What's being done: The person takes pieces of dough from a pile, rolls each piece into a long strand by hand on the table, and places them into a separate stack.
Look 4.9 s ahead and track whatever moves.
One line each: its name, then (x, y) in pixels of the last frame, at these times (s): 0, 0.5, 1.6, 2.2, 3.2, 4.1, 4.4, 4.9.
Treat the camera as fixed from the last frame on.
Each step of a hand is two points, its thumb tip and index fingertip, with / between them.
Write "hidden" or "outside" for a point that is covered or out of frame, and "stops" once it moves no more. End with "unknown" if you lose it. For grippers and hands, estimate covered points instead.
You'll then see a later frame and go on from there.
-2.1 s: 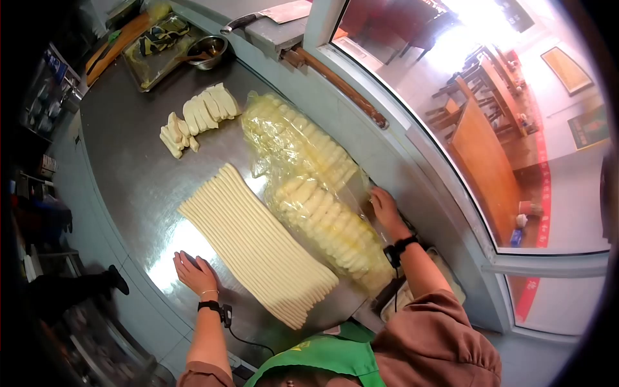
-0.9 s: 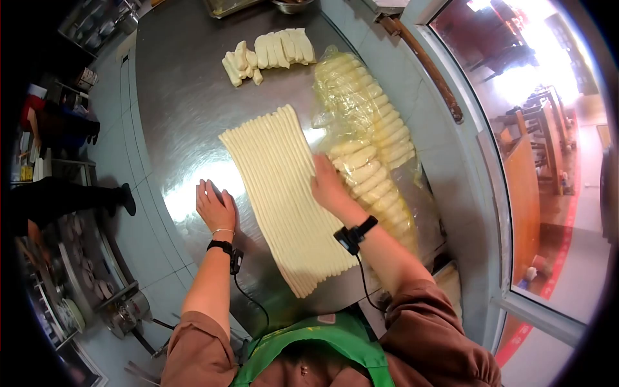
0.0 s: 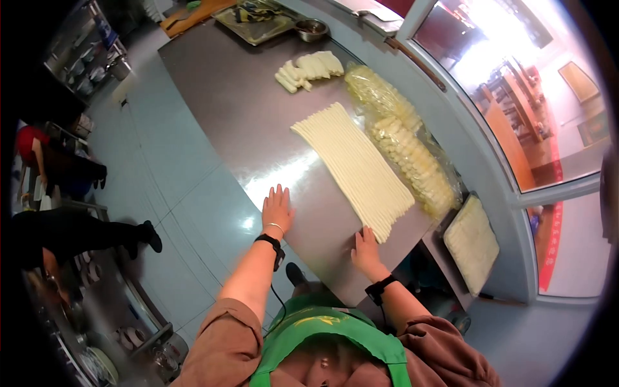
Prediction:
pale dough piece: (285, 83) (285, 83) (285, 83) (288, 84) (305, 202) (300, 212) (310, 213) (310, 209)
left hand: (293, 208)/(285, 186) (278, 230)/(284, 203) (267, 98)/(267, 96) (289, 78)/(289, 71) (300, 187)/(306, 182) (310, 224)/(325, 214) (316, 219)/(335, 207) (300, 185)/(315, 168)
right hand: (354, 246)/(356, 230) (316, 241)/(316, 239) (327, 233)/(337, 224) (323, 225)/(333, 223) (325, 226)/(332, 222) (303, 201)/(317, 192) (319, 207)/(335, 201) (336, 225)/(355, 225)

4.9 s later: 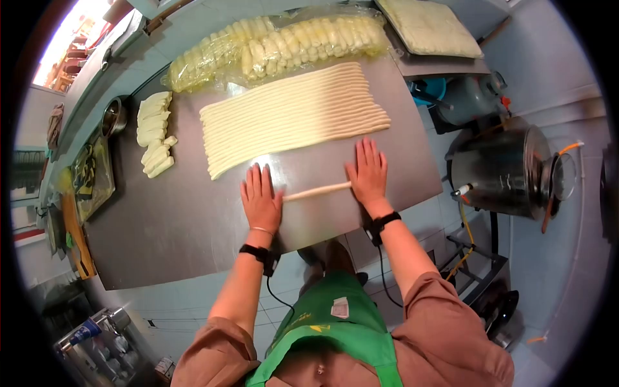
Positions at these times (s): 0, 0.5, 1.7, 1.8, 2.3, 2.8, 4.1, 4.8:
pale dough piece: (316, 192) (311, 199) (319, 224) (317, 206) (314, 194) (308, 191) (304, 155) (296, 154)
left hand: (283, 194)/(269, 170) (299, 191)/(284, 166) (300, 241)/(290, 216) (289, 210)/(276, 184) (247, 202)/(228, 181) (226, 202)/(208, 185) (217, 169)/(223, 168) (193, 174)/(200, 177)
right hand: (347, 169)/(356, 146) (297, 176)/(298, 153) (350, 221)/(351, 196) (346, 186)/(349, 161) (374, 159)/(383, 136) (381, 142)/(390, 121) (380, 132)/(378, 129) (393, 139)/(391, 131)

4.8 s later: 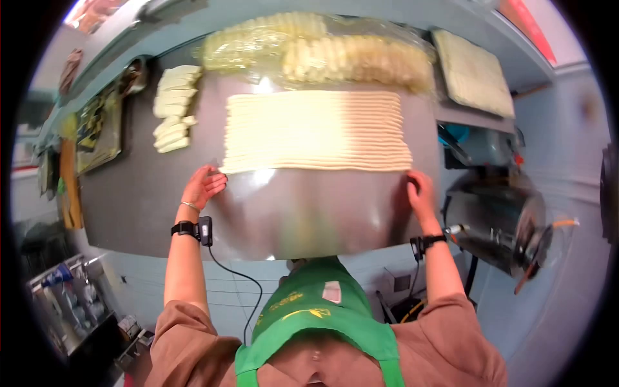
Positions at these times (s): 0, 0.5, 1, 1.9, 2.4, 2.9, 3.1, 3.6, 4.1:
pale dough piece: (171, 139) (171, 139) (173, 138) (187, 168) (306, 216) (315, 230) (311, 215) (317, 229) (319, 238)
left hand: (208, 163)/(214, 166) (165, 135)/(159, 138) (176, 138)/(164, 143) (166, 158)/(171, 155) (291, 207)/(294, 205) (288, 232)/(287, 220) (330, 217)/(333, 198) (307, 233)/(309, 209) (278, 243)/(277, 222)
right hand: (410, 181)/(410, 173) (376, 194)/(378, 187) (376, 194)/(378, 187) (376, 194)/(378, 186) (342, 201)/(342, 193) (294, 230)/(293, 208) (299, 211)/(303, 188) (331, 226)/(341, 205) (357, 243)/(369, 224)

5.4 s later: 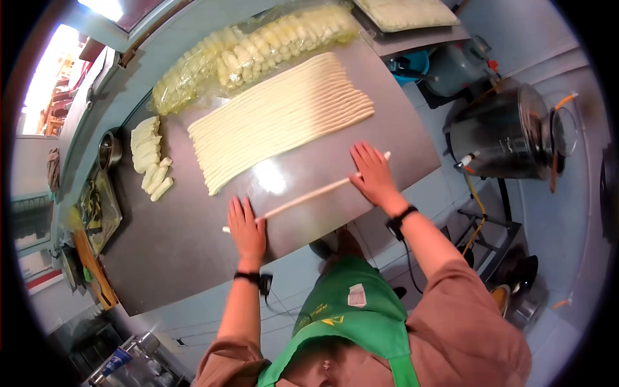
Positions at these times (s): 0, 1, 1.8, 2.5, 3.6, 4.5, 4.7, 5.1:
pale dough piece: (308, 196) (300, 164) (293, 154) stops
pale dough piece: (161, 189) (161, 189) (161, 189) (164, 188) (318, 226) (320, 226) (309, 200) (318, 205)
left hand: (261, 215)/(243, 197) (221, 199)/(221, 197) (262, 163)/(271, 165) (152, 189)/(151, 197) (282, 244)/(279, 235) (301, 240)/(290, 217) (278, 209)/(263, 189) (276, 215)/(261, 193)
right hand: (353, 174)/(354, 148) (375, 130)/(376, 129) (329, 158)/(322, 156) (311, 173)/(296, 162) (301, 246)/(290, 225) (345, 225)/(342, 201) (336, 176)/(337, 151) (359, 178)/(363, 154)

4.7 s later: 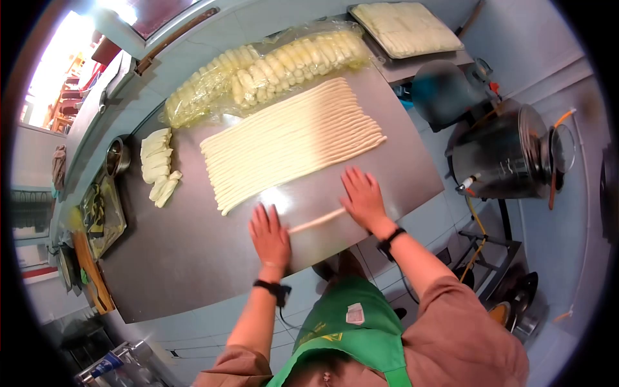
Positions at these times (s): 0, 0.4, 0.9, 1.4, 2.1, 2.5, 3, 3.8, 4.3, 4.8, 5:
pale dough piece: (317, 222) (327, 226) (333, 214) (319, 211) (317, 211) (306, 179) stops
pale dough piece: (167, 193) (167, 193) (167, 193) (167, 193) (167, 193) (167, 193) (167, 193) (170, 193) (241, 200) (310, 241) (318, 246)
left hand: (287, 229)/(274, 209) (285, 234)/(271, 213) (304, 221)/(293, 196) (253, 233)/(236, 213) (235, 229)/(234, 231) (219, 213)/(220, 215) (244, 198)/(255, 202) (158, 194)/(161, 204) (237, 205)/(235, 199) (288, 254)/(285, 248) (297, 251)/(290, 239)
right hand: (345, 199)/(347, 175) (367, 201)/(371, 178) (375, 177)/(384, 155) (381, 160)/(390, 140) (392, 170)/(394, 169) (392, 145)/(394, 144) (325, 187)/(319, 184) (308, 205)/(292, 197) (312, 200)/(299, 193) (290, 247)/(285, 228) (304, 255)/(296, 235)

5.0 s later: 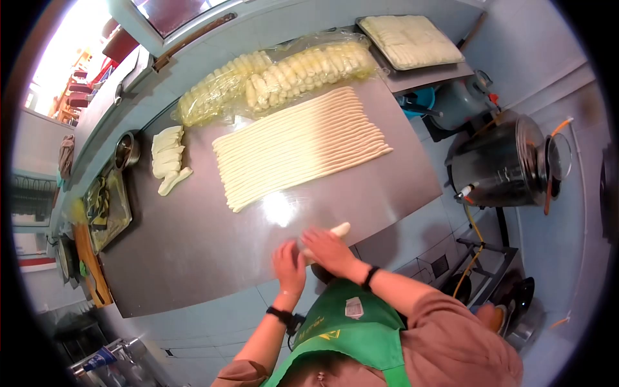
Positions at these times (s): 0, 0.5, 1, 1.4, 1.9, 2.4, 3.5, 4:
pale dough piece: (323, 243) (333, 231) (329, 233) (341, 233) (334, 228) (329, 238) (316, 189) (316, 189)
left hand: (303, 248)/(296, 235) (341, 236)/(334, 214) (310, 242)/(298, 220) (318, 249)/(310, 224) (278, 242)/(262, 223) (264, 253)/(249, 235) (232, 216)/(232, 216) (299, 185)/(307, 187)
right hand: (309, 252)/(302, 232) (332, 237)/(329, 217) (357, 218)/(358, 195) (379, 221)/(384, 199) (391, 194)/(400, 174) (393, 187)/(399, 168) (396, 159)/(398, 156) (345, 190)/(337, 187)

